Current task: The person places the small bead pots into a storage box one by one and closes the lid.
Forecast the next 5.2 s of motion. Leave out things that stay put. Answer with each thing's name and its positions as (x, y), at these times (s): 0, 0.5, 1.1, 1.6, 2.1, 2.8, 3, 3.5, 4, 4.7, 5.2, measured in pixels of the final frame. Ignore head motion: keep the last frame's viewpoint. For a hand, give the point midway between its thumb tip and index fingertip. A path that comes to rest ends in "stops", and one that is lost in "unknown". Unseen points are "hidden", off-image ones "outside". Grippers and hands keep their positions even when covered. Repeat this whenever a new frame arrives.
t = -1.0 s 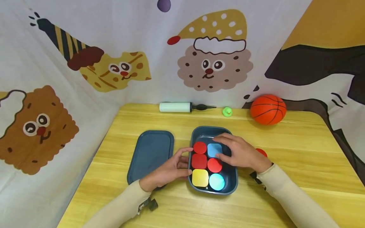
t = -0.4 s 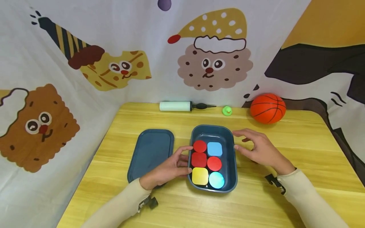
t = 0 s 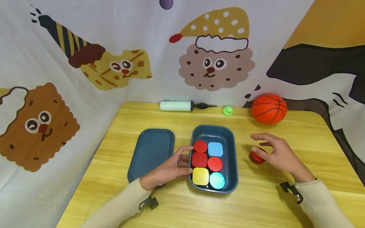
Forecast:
round red bead pot: (257, 156) (259, 155) (258, 150) (246, 138) (228, 133) (208, 132) stops
left hand: (193, 160) (194, 160) (194, 160) (194, 160) (194, 160) (194, 159) (193, 159) (193, 159) (194, 159) (189, 153) (148, 149)
right hand: (253, 144) (256, 154) (257, 150) (246, 139) (227, 134) (208, 133) (206, 135) (207, 139) (209, 135) (197, 135) (166, 143)

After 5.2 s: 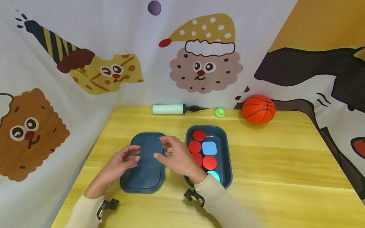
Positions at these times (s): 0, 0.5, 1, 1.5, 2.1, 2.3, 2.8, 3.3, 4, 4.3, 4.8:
dark blue storage box lid: (144, 162) (144, 162) (144, 162) (141, 158) (151, 155) (160, 153) (182, 149) (199, 129) (203, 136) (203, 145) (205, 153)
left hand: (140, 152) (123, 157) (124, 156) (120, 160) (128, 157) (137, 154) (158, 149) (174, 141) (176, 128) (179, 129) (184, 133)
right hand: (158, 146) (155, 153) (160, 154) (162, 153) (175, 148) (185, 141) (207, 128) (226, 119) (232, 133) (229, 143) (230, 151)

